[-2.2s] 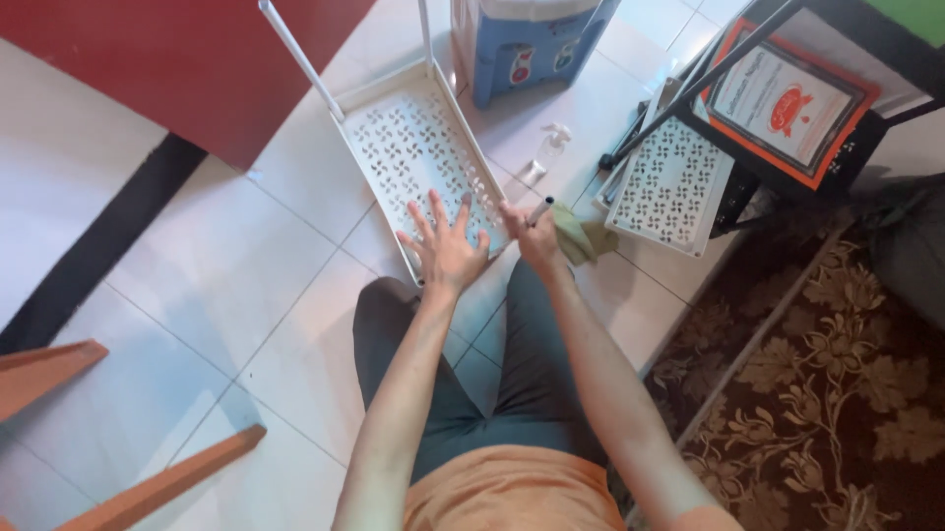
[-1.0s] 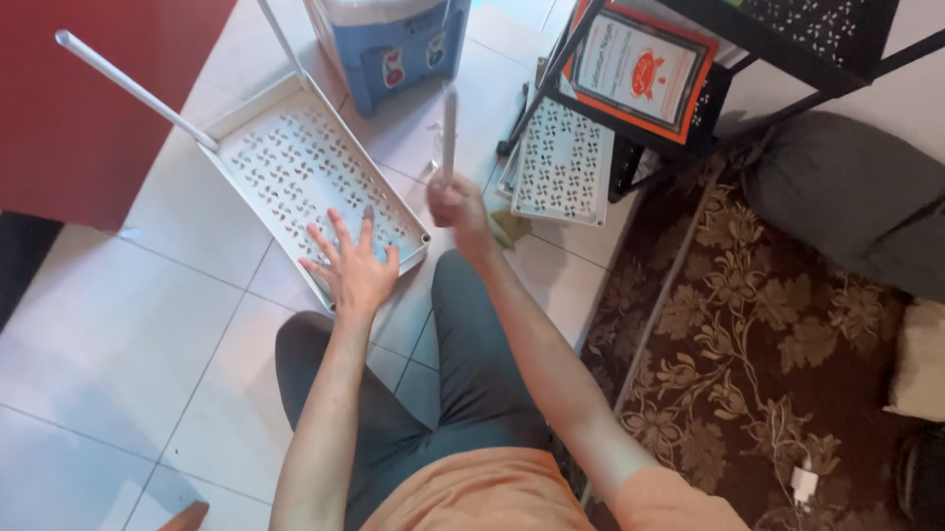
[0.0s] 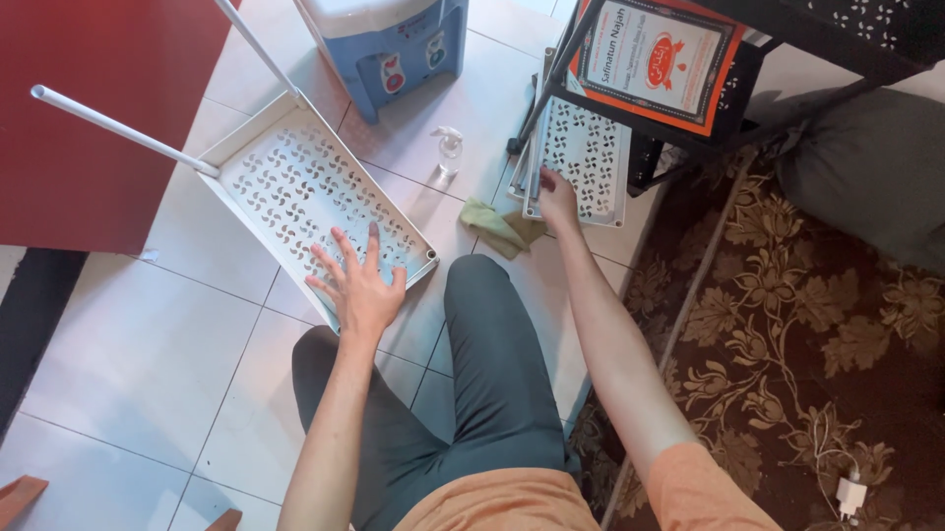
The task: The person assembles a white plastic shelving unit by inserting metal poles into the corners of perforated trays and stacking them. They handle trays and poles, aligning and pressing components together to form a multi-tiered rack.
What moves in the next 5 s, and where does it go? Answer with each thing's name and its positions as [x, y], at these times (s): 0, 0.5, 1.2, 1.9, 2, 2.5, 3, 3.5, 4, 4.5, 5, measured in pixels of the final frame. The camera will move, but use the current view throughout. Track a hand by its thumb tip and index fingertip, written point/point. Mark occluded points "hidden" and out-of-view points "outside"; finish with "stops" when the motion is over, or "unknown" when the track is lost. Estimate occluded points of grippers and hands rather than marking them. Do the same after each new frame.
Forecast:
white perforated tray: [314, 204] [360, 210] [297, 223] [305, 254] [304, 253] [298, 246] [303, 252] [305, 250] [298, 241] [300, 253] [299, 252]
white metal pole: [257, 47] [391, 65] [412, 190] [423, 278] [422, 275] [421, 271] [418, 283] [420, 272] [392, 271] [524, 202] [552, 175]
white metal pole: [125, 133] [251, 91] [324, 79] [376, 140] stops
left hand: [400, 271]/[373, 225] [390, 300]/[393, 251] [265, 325]/[310, 281] [369, 255]/[348, 221] [368, 256]/[348, 222] [369, 253]/[348, 217] stops
right hand: [541, 181]/[539, 163] [418, 217]/[416, 196] [413, 207]/[423, 173] [404, 256]/[417, 286] [394, 258]/[418, 288] [401, 257]/[411, 277] [395, 279]/[411, 284] [397, 264]/[422, 281] [367, 269]/[395, 289] [536, 239]/[533, 232] [559, 209]/[562, 200]

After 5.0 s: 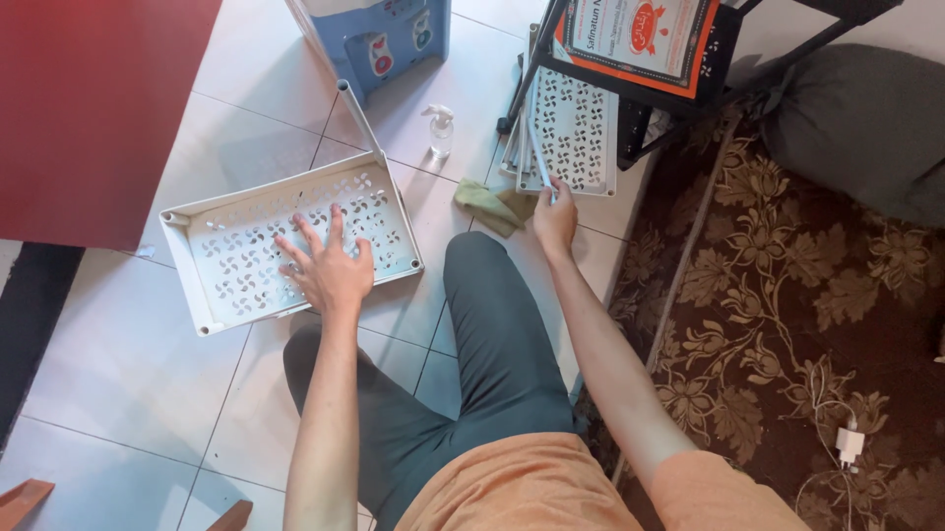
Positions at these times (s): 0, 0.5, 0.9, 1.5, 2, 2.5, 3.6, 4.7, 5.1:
white metal pole: [539, 155] [544, 133] [525, 138] [531, 132] [528, 133] [527, 136] hidden hidden hidden
white metal pole: [360, 119] [360, 119] [360, 119] [360, 119] [360, 119] [360, 119] [406, 232] [416, 231] [423, 230]
left hand: [361, 241]/[334, 204] [361, 242]/[334, 205] [361, 245]/[333, 208] [360, 244]/[333, 207] [359, 245]/[331, 208] [358, 246]/[332, 208] [391, 250]/[351, 227] [398, 257]/[354, 221] [396, 258]/[353, 222]
right hand: [547, 189]/[550, 180] [548, 163]/[553, 143] [574, 164]/[590, 143] [537, 172]/[535, 150] [536, 176]/[537, 142] [518, 178]/[536, 142] [390, 224]/[393, 235] [410, 226]/[420, 236] [402, 231]/[418, 250]

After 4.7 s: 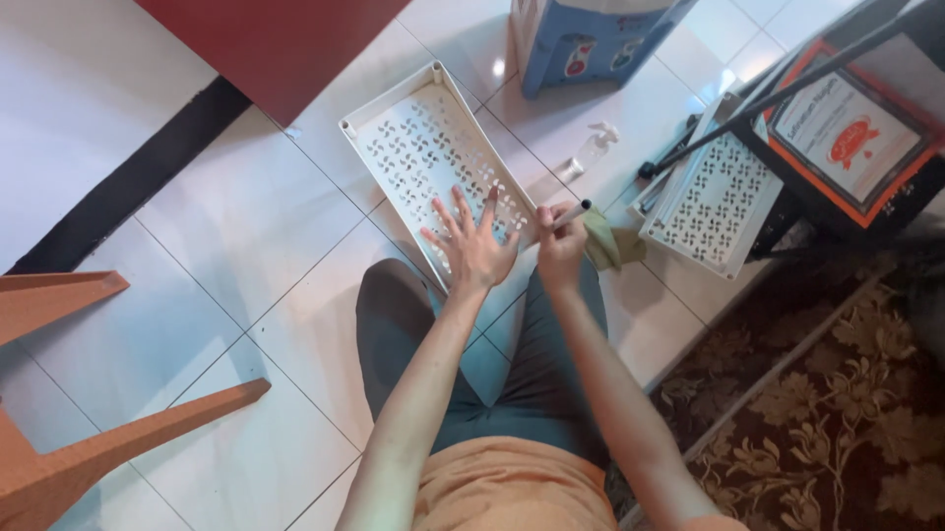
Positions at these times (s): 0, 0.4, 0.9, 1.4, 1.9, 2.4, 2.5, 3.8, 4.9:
white perforated tray: [437, 170] [437, 175] [452, 164] [452, 163] [452, 162] [457, 156] [459, 157] [409, 176] [442, 218]
white perforated tray with four poles: hidden hidden hidden hidden hidden hidden hidden [527, 186] [539, 287]
white metal pole: [564, 220] [548, 224] [588, 229] [656, 206] [676, 184] hidden hidden hidden hidden
left hand: [518, 237]/[493, 190] [514, 237]/[491, 190] [519, 242]/[505, 189] [513, 241]/[505, 191] [515, 239]/[506, 187] [521, 238]/[511, 184] [526, 244]/[513, 185] [429, 229]/[426, 242] [388, 293]/[382, 305]
right hand: [547, 214]/[548, 228] [524, 217]/[529, 240] [539, 232]/[563, 259] [644, 240]/[651, 230] [674, 212]/[690, 190] [650, 206]/[664, 187] [596, 226]/[600, 212] [454, 281]/[462, 280] [515, 208]/[512, 202]

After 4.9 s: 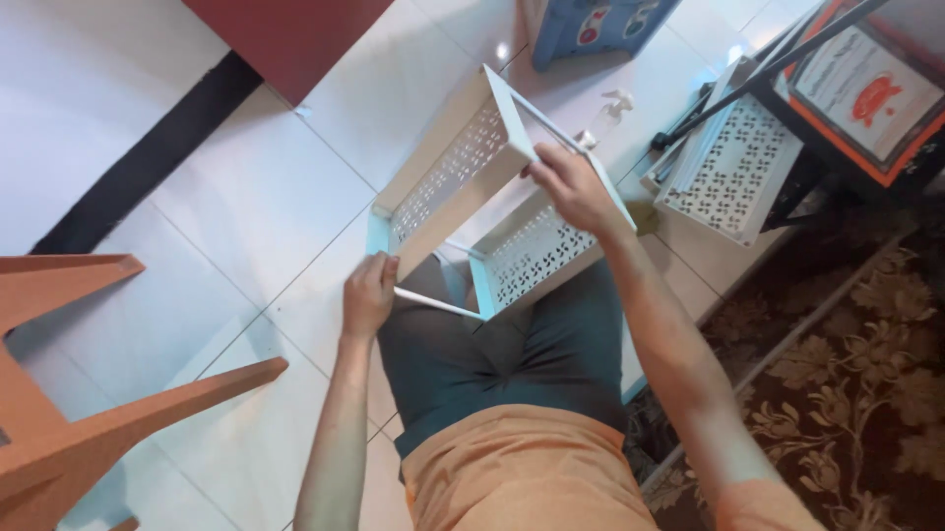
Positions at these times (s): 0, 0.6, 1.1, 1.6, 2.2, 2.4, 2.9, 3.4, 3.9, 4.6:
white perforated tray: [450, 177] [436, 161] [406, 154] [410, 161] [409, 159] [403, 164] [405, 203] [400, 185] [397, 188] [397, 206]
white perforated tray with four poles: [549, 248] [560, 195] [556, 174] [562, 169] [561, 172] [557, 173] [564, 209] [547, 194] [544, 195] [544, 207]
left hand: [395, 255]/[389, 268] [460, 188]/[457, 179] [404, 163]/[399, 177] [403, 168]/[403, 185] [395, 166]/[408, 182] [390, 176]/[403, 180] [407, 230]/[397, 224] [393, 195]/[400, 206] [387, 202]/[400, 216] [403, 213]/[404, 226]
right hand: [528, 165]/[524, 159] [465, 233]/[474, 224] [426, 232]/[429, 219] [423, 232]/[445, 228] [423, 240]/[442, 240] [421, 244]/[433, 239] [441, 183]/[446, 173] [426, 233]/[430, 220] [418, 236]/[432, 227] [441, 245]/[444, 248]

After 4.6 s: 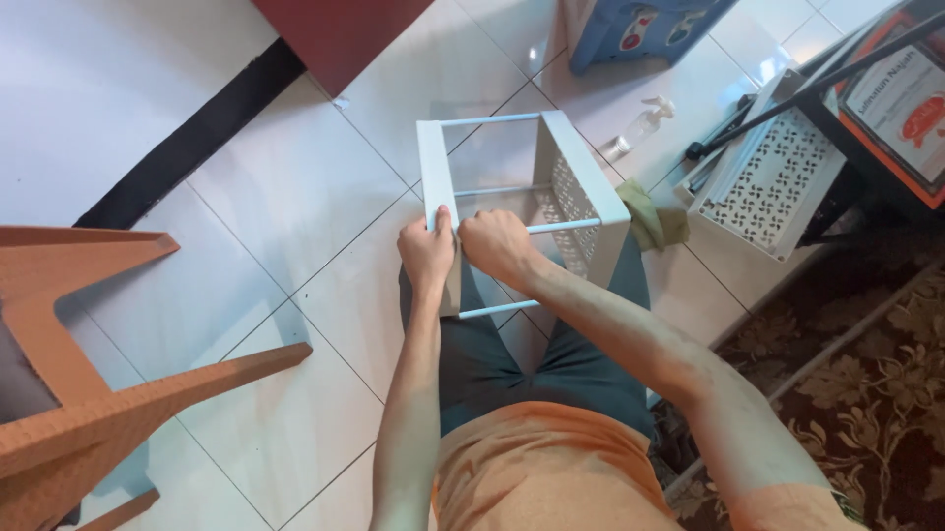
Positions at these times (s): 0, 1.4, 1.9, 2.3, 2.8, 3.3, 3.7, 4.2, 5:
white perforated tray: [437, 199] [438, 145] [455, 122] [431, 140] [430, 139] [448, 150] [424, 98] [427, 155] [434, 161]
white perforated tray with four poles: [579, 207] [557, 130] [594, 143] [556, 152] [554, 179] [590, 204] [587, 124] [582, 161] [588, 186]
left hand: [443, 205]/[443, 219] [441, 195]/[452, 213] [437, 190]/[442, 211] [422, 180]/[435, 210] [411, 187]/[418, 219] [414, 236]/[420, 253] [412, 176]/[416, 160] [429, 173]/[433, 186] [423, 176]/[435, 192]
right hand: [476, 239]/[479, 242] [477, 238]/[479, 243] [457, 264]/[476, 255] [453, 239]/[458, 228] [445, 237]/[452, 245] [529, 82]/[542, 56] [485, 143]/[493, 132] [459, 224]/[461, 214] [452, 228]/[460, 223]

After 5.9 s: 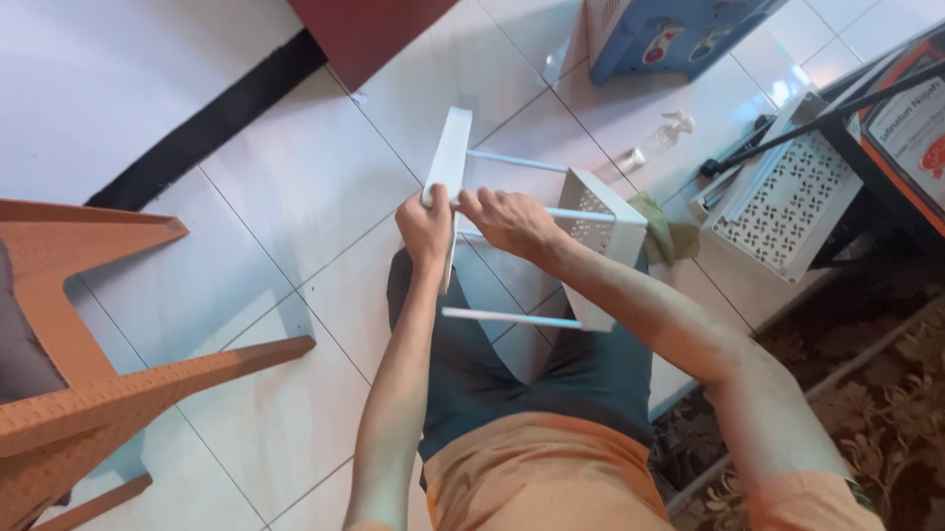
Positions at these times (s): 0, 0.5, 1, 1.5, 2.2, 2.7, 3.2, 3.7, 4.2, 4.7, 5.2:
white perforated tray: [447, 184] [390, 129] [416, 120] [593, 191] [707, 248] [797, 263] [799, 232] [811, 228] [805, 224] stops
white perforated tray with four poles: [601, 243] [563, 235] [455, 145] [478, 155] [478, 155] [478, 155] [478, 155] [478, 155] [478, 155] [462, 144] [505, 199]
left hand: [435, 184]/[437, 200] [376, 191]/[392, 218] [421, 222]/[416, 214] [593, 336]/[574, 330] [622, 281]/[622, 240] [684, 312]/[690, 271] [647, 303]/[646, 265] [641, 289]/[644, 260] [622, 278]/[625, 253] [450, 218]/[431, 207] [493, 166]/[490, 154]
right hand: [471, 209]/[474, 195] [540, 116]/[551, 119] [526, 179]/[531, 153] [578, 292]/[593, 250] [682, 350]/[679, 335] [751, 354]/[754, 340] [792, 291]/[784, 291] [786, 284]/[770, 282] [786, 283]/[772, 283] [635, 244]/[633, 236] [488, 246]/[497, 217]

